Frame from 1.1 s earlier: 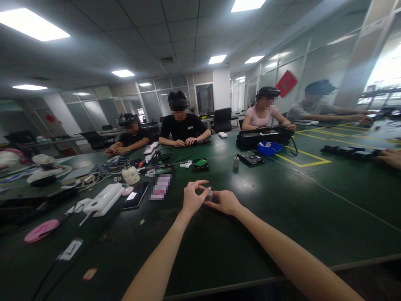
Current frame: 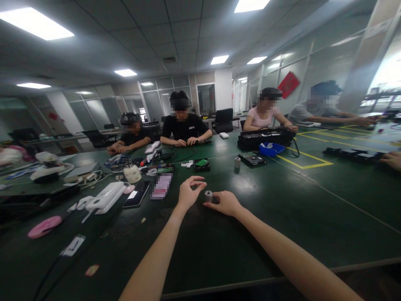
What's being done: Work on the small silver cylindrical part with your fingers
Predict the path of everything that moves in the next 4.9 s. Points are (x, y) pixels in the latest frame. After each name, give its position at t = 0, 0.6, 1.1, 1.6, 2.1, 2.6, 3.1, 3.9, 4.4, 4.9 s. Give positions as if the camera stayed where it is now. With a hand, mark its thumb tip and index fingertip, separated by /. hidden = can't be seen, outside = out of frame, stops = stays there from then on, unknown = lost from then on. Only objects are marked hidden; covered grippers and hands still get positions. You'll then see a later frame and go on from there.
left hand: (205, 185)/(204, 180) (199, 193)/(198, 189) (208, 189)/(208, 186) (210, 190)/(210, 187) (207, 192)/(207, 183) (211, 193)/(209, 185) (195, 192)/(194, 189) (210, 190)/(208, 186) (210, 189)/(210, 186) (208, 187)/(206, 183)

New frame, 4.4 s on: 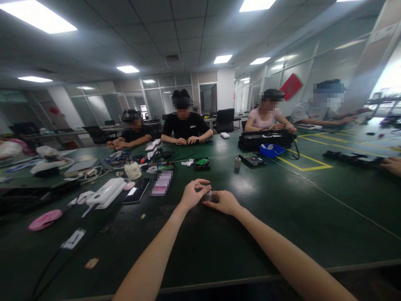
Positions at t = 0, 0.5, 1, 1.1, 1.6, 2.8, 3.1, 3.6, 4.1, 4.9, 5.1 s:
left hand: (210, 188)/(210, 184) (208, 185)/(206, 182) (209, 186)/(207, 181) (205, 183)/(202, 181) (197, 193)/(194, 188) (210, 191)/(208, 183) (208, 190)/(206, 182) (212, 191)/(210, 184) (196, 185)/(194, 182) (185, 184)/(188, 188) (192, 185)/(191, 188)

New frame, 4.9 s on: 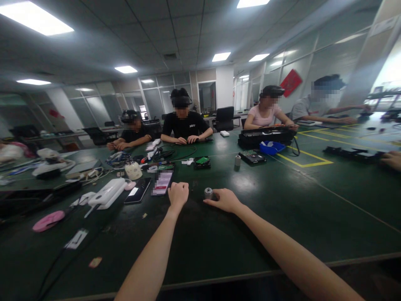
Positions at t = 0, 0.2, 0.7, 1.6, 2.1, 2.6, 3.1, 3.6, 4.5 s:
left hand: (185, 183)/(189, 187) (193, 183)/(192, 187) (195, 189)/(194, 189) (207, 186)/(208, 188) (209, 187)/(211, 188) (207, 181)/(208, 181) (213, 189)/(211, 181) (196, 183)/(194, 180) (189, 183)/(184, 175)

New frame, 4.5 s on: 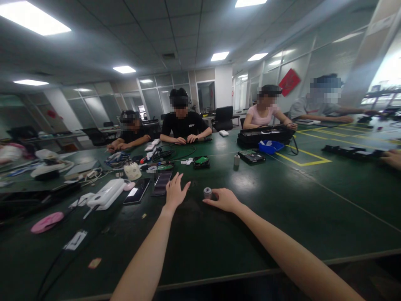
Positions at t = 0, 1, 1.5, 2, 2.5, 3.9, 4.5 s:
left hand: (188, 182)/(183, 175) (209, 187)/(207, 182) (209, 188)/(210, 181) (212, 189)/(213, 180) (209, 188)/(206, 179) (206, 184)/(203, 180) (195, 191)/(195, 186)

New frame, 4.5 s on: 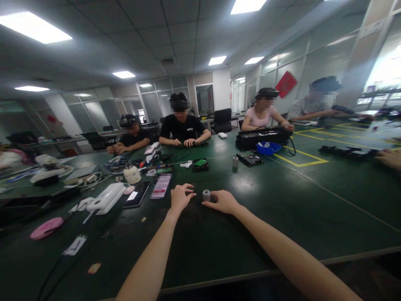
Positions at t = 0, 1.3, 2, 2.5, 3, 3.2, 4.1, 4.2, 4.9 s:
left hand: (195, 193)/(194, 188) (207, 185)/(207, 183) (208, 187)/(205, 183) (207, 185)/(204, 182) (199, 194)/(196, 189) (199, 191)/(195, 188) (209, 191)/(208, 186) (207, 190)/(208, 185) (204, 187)/(204, 182)

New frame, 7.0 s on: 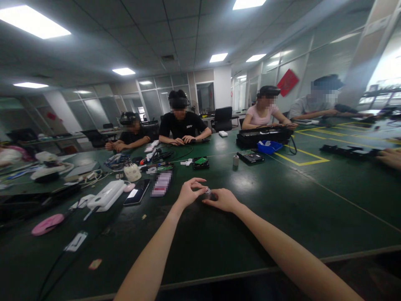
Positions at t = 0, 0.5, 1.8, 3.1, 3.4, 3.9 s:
left hand: (209, 189)/(206, 182) (208, 188)/(206, 183) (208, 189)/(207, 180) (205, 181)/(205, 179) (206, 183)/(204, 179) (209, 188)/(205, 180)

